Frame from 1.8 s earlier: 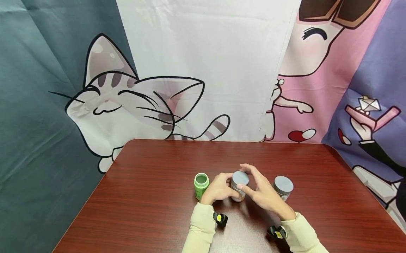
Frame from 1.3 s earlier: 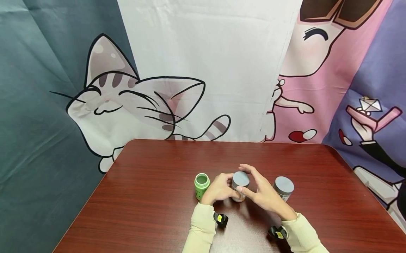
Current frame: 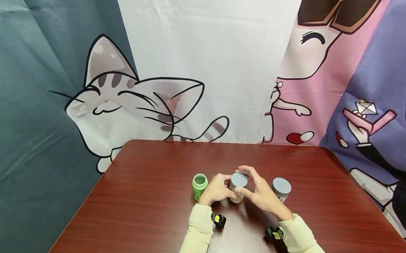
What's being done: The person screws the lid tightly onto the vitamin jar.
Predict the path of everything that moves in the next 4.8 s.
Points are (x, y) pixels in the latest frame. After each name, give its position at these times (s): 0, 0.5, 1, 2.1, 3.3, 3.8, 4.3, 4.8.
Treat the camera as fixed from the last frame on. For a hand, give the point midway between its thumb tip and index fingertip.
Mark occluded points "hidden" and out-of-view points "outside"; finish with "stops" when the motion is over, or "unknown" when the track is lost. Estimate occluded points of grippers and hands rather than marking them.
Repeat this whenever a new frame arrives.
green bottle cap: hidden hidden hidden (201, 211) (201, 212) (203, 217) (204, 211) (199, 193)
left hand: (241, 193) (242, 193) (241, 193) (205, 165) (203, 190) stops
right hand: (237, 180) (237, 181) (236, 182) (226, 193) (196, 224) (201, 223) (194, 212) (197, 196)

